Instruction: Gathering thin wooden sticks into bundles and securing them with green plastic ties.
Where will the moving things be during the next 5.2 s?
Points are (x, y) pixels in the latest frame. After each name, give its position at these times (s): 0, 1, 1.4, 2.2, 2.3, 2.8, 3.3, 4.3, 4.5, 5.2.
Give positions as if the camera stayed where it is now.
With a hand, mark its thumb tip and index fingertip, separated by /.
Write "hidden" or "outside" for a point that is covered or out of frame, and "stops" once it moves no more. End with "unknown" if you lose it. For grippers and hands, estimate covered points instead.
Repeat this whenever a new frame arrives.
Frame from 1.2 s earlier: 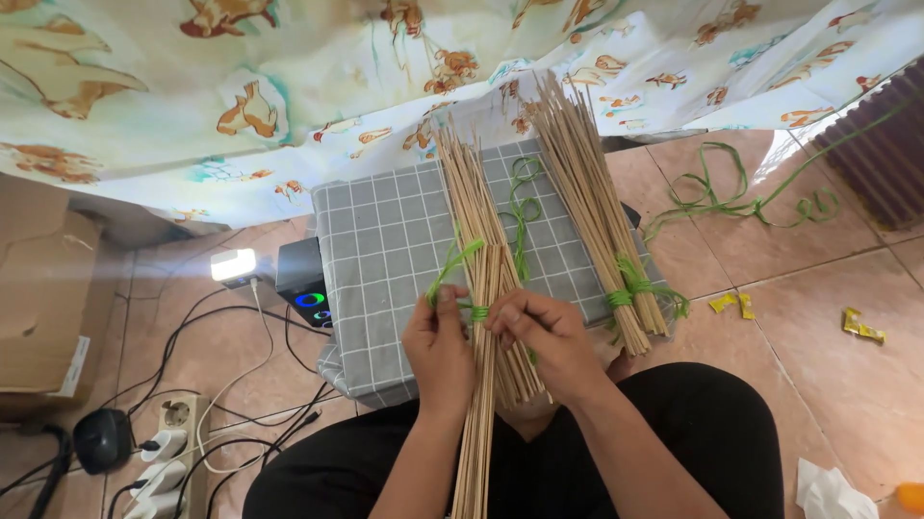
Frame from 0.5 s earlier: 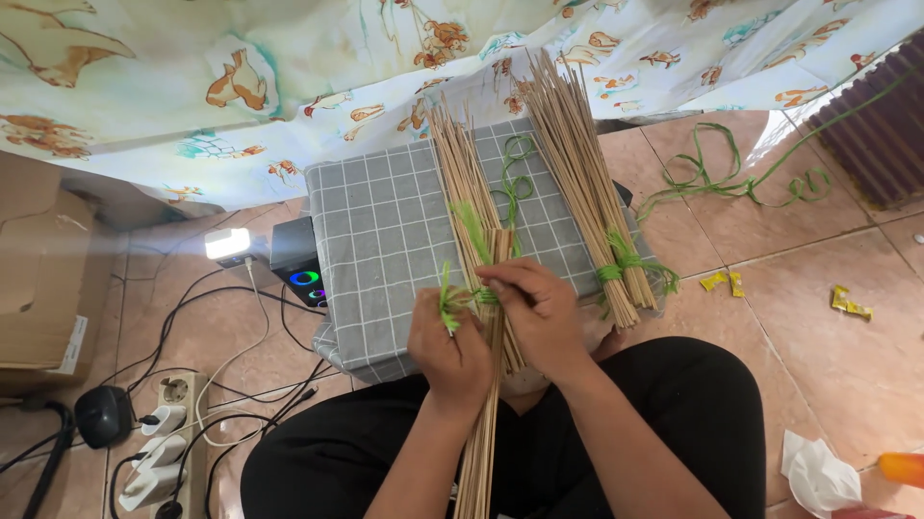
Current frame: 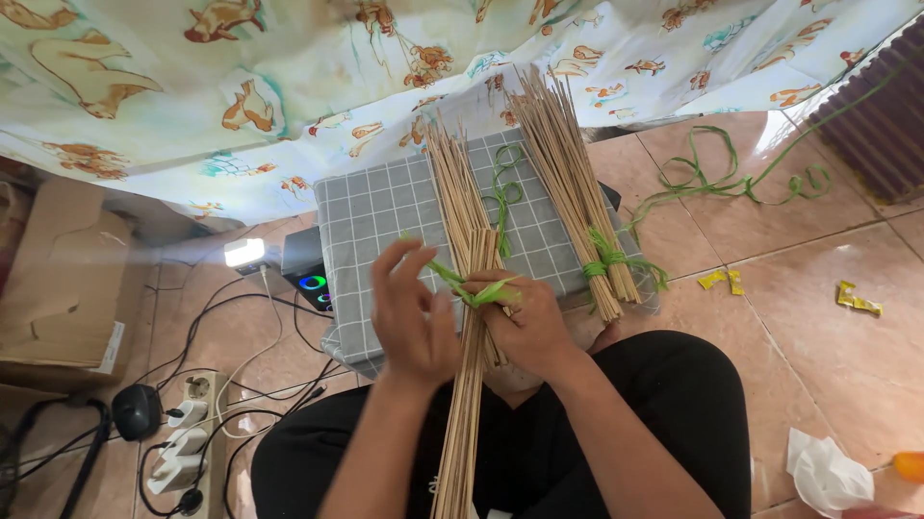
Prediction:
bundle of thin wooden sticks: (466, 382) (467, 383) (457, 377) (447, 372) (448, 373) (430, 376) (441, 380) (456, 377) (460, 375) (464, 379)
green plastic tie: (476, 294) (482, 285) (482, 283) (461, 288) (461, 289) (438, 289) (450, 294) (463, 295) (469, 292) (491, 318)
left hand: (450, 290)/(449, 249) (490, 294)/(490, 286) (464, 294)/(475, 287) (450, 275)/(459, 288) (450, 275)/(458, 287) (421, 274)/(418, 287) (431, 285)/(440, 296) (394, 284)/(415, 283) (418, 288)/(435, 267) (456, 397)/(463, 366)
right hand: (476, 294)/(460, 294) (497, 262)/(497, 269) (487, 283)/(509, 232) (471, 293)/(476, 316) (475, 294)/(480, 328) (508, 281)/(521, 315) (471, 299)/(460, 283) (505, 284)/(508, 306) (512, 277)/(507, 297) (489, 353)/(475, 330)

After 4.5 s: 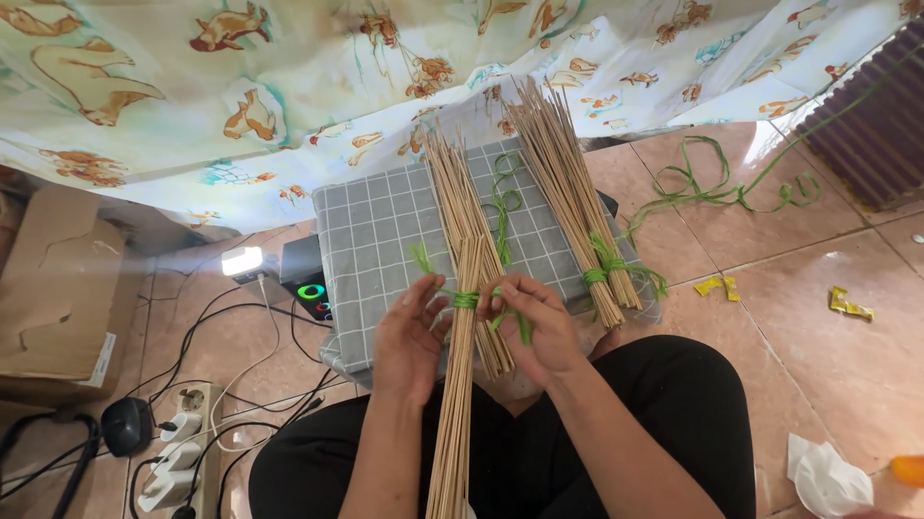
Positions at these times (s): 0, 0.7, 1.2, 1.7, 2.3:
bundle of thin wooden sticks: (458, 383) (463, 388) (584, 153) (573, 169) (565, 208)
green plastic tie: (465, 300) (488, 326) (684, 290) (596, 272) (593, 266)
left hand: (414, 296)/(431, 276) (455, 406)/(461, 374) (446, 333)/(427, 311) (478, 355)/(438, 315) (467, 343)/(448, 314)
right hand: (508, 284)/(503, 304) (488, 360)/(473, 338) (656, 291)/(673, 265) (606, 249)/(614, 214) (490, 313)/(516, 269)

